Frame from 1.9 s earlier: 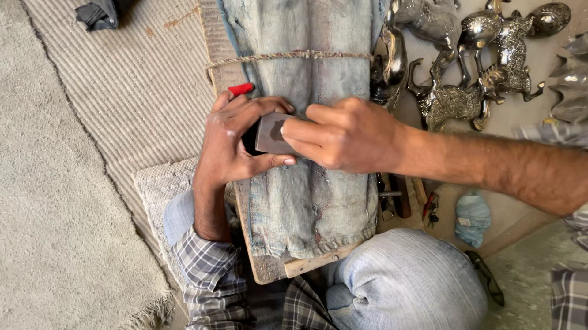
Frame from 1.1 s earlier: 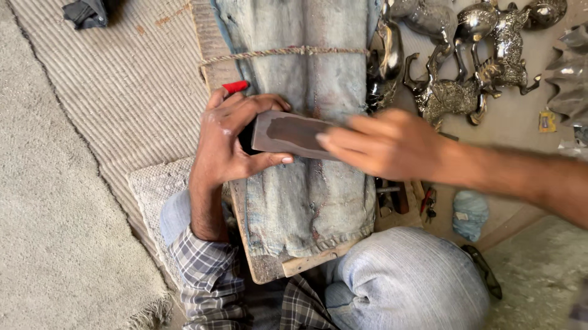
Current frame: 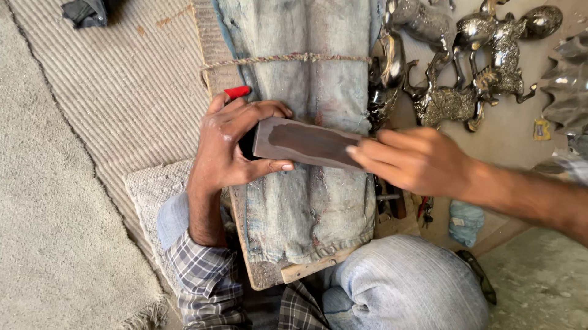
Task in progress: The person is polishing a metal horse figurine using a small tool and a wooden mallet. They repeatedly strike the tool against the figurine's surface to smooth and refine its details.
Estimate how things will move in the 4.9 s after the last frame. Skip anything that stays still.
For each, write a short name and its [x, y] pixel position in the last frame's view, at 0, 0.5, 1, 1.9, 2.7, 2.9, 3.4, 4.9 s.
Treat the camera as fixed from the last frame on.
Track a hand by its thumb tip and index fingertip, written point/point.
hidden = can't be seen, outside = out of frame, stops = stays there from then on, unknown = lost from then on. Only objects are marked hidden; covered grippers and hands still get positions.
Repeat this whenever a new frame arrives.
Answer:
rectangular sharpening stone: [317, 144] [319, 145] [318, 146] [318, 146] [317, 145] [297, 141] [275, 138] [301, 140]
right hand: [358, 152]/[344, 147] [372, 153]/[356, 148] [374, 156]/[360, 153] [373, 160]/[360, 157] [367, 161]/[354, 155] [332, 145]/[323, 136] [325, 140]/[324, 138] [334, 144]/[325, 141]

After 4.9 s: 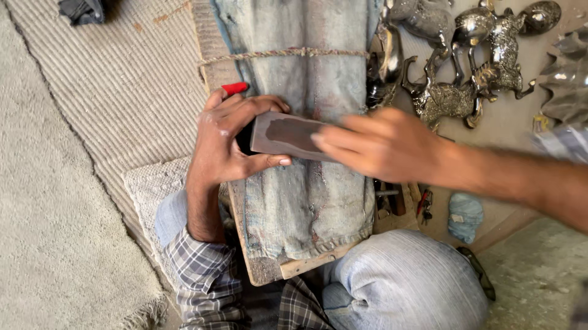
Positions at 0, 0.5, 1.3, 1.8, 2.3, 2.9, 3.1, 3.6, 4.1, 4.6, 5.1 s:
rectangular sharpening stone: [301, 137] [311, 139] [288, 134] [305, 121] [305, 121] [305, 121] [305, 121] [305, 121] [305, 121] [323, 137] [326, 138]
small red and black chisel: hidden hidden hidden [357, 146] [343, 171] [346, 177] [346, 177] [323, 162] [273, 128] [235, 102] [236, 103]
left hand: [292, 169]/[277, 112] [293, 169]/[279, 112] [295, 168]/[280, 109] [274, 152]/[259, 87] [323, 158]/[313, 138] [323, 163]/[316, 137] [326, 163]/[317, 139] [293, 159]/[291, 150] [271, 170]/[263, 100] [278, 164]/[265, 101] [278, 162]/[262, 100]
right hand: [335, 140]/[325, 137] [349, 146]/[336, 142] [321, 127]/[317, 123] [369, 150]/[361, 145] [337, 147]/[323, 150] [335, 155]/[324, 151] [335, 154]/[325, 152] [347, 151]/[348, 126] [322, 152]/[333, 74] [332, 153]/[341, 66] [357, 155]/[361, 71]

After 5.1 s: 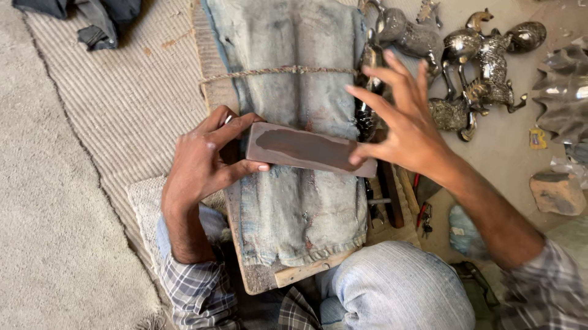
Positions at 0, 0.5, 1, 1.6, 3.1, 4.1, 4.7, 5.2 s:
rectangular sharpening stone: [311, 150] [311, 149] [309, 152] [307, 149] [283, 157] [304, 147] [308, 212] outside
small red and black chisel: [228, 120] [224, 120] [216, 121] [218, 116] hidden hidden hidden hidden
small dark gray rag: [432, 170] [432, 170] [437, 175] [456, 173] [298, 144] [400, 183] [446, 186] [446, 192]
large metal horse figurine on a ball: [369, 96] [369, 96] [369, 96] [369, 96] [369, 96] [369, 96] [369, 96] [367, 109]
left hand: [269, 175]/[253, 117] [262, 177]/[249, 120] [254, 174]/[243, 123] [256, 174]/[242, 116] [259, 174]/[243, 117] [249, 163]/[233, 109] [234, 236]/[168, 168] [59, 243]/[13, 244]
right hand: [346, 168]/[344, 90] [376, 169]/[390, 102] [413, 175]/[443, 161] [476, 161]/[481, 167] [255, 132]/[258, 140] [376, 171]/[374, 170] [426, 184]/[432, 161] [344, 134]/[352, 87]

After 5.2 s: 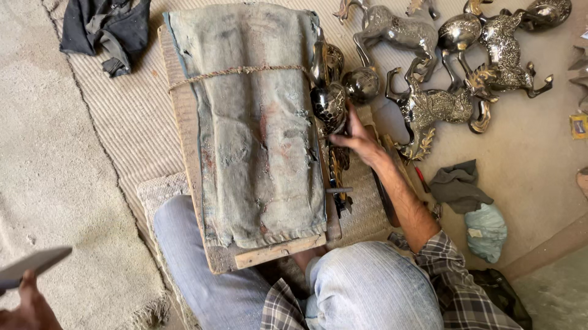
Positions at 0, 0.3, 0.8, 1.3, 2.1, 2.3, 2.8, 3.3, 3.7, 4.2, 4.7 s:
rectangular sharpening stone: [28, 268] [51, 296] [88, 299] [86, 292] stops
large metal horse figurine on a ball: [331, 103] [330, 102] [344, 80] [283, 118] [265, 134] [268, 138] [258, 149] stops
braided rope loop: [241, 71] [241, 71] [241, 71] [226, 111] [198, 185] [200, 192] [247, 185] stops
left hand: [82, 229]/[53, 229] [107, 264]/[81, 266] [129, 268]/[111, 266] [178, 162]/[169, 138] [171, 147]/[177, 136] [169, 157]/[180, 146] [136, 167]/[108, 129] [216, 294]/[227, 295] [224, 298]/[233, 296] [214, 292]/[225, 285] [212, 293]/[223, 293]
right hand: [326, 130]/[344, 86] [310, 142]/[336, 81] [336, 123]/[355, 70] [324, 137]/[294, 77] [268, 181]/[228, 203] [294, 168]/[238, 198] [373, 174]/[373, 165] [361, 174]/[378, 149] [364, 171]/[381, 148] [365, 172]/[377, 151] [373, 169]/[381, 154]

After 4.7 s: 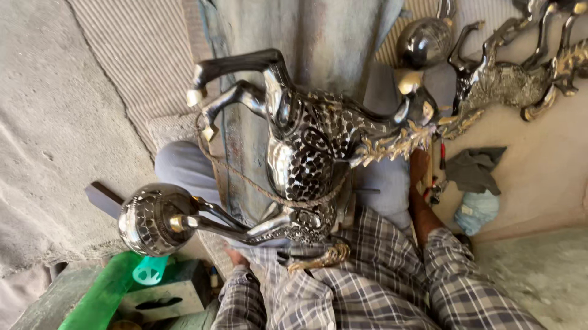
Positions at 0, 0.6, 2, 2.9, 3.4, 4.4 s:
small red and black chisel: hidden hidden [243, 250] [312, 191] [347, 181] [347, 199]
braided rope loop: [283, 201] [283, 201] [303, 107] [309, 122] stops
dark wooden mallet stick: [409, 181] [409, 181] [409, 181] [409, 181] [434, 156] [469, 220]
left hand: [224, 215]/[234, 218] [225, 217]/[231, 228] [235, 250]/[242, 237] [305, 188]/[324, 187] [336, 187]/[364, 171] [333, 206]/[372, 195]
right hand: [404, 132]/[418, 117] [408, 126]/[412, 114] [426, 91]/[430, 68] [415, 138]/[428, 121] [426, 148]/[433, 120] [388, 207]/[438, 195]

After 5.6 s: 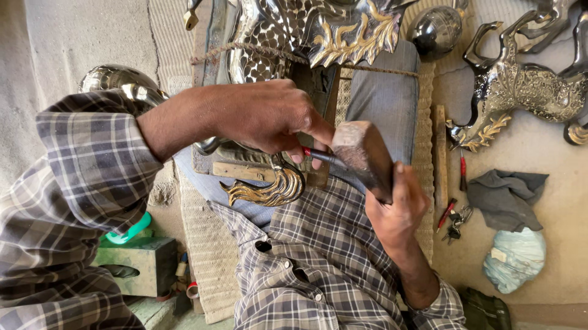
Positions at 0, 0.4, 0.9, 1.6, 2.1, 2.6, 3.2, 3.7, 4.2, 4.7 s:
small red and black chisel: [318, 154] [321, 155] [322, 149] [322, 133] [321, 144] [320, 143] [320, 144] [320, 144] [323, 133] [309, 103]
dark wooden mallet stick: [367, 160] [380, 160] [481, 178] [452, 151] [422, 162] [367, 147] [389, 147] [368, 147] [443, 143] [406, 143]
left hand: [304, 159]/[343, 151] [306, 157]/[345, 151] [308, 156]/[344, 145] [312, 144]/[346, 118] [308, 155]/[346, 134] [309, 153]/[345, 134] [307, 153]/[345, 137] [308, 153]/[346, 135] [309, 141]/[347, 120] [304, 107]/[332, 94]
right hand: [372, 180]/[398, 171] [374, 181]/[405, 160] [385, 179]/[447, 168] [375, 182]/[395, 174] [376, 187]/[419, 167] [365, 182]/[396, 163] [369, 188]/[402, 156] [368, 179]/[398, 154] [379, 182]/[435, 148] [371, 184]/[406, 152]

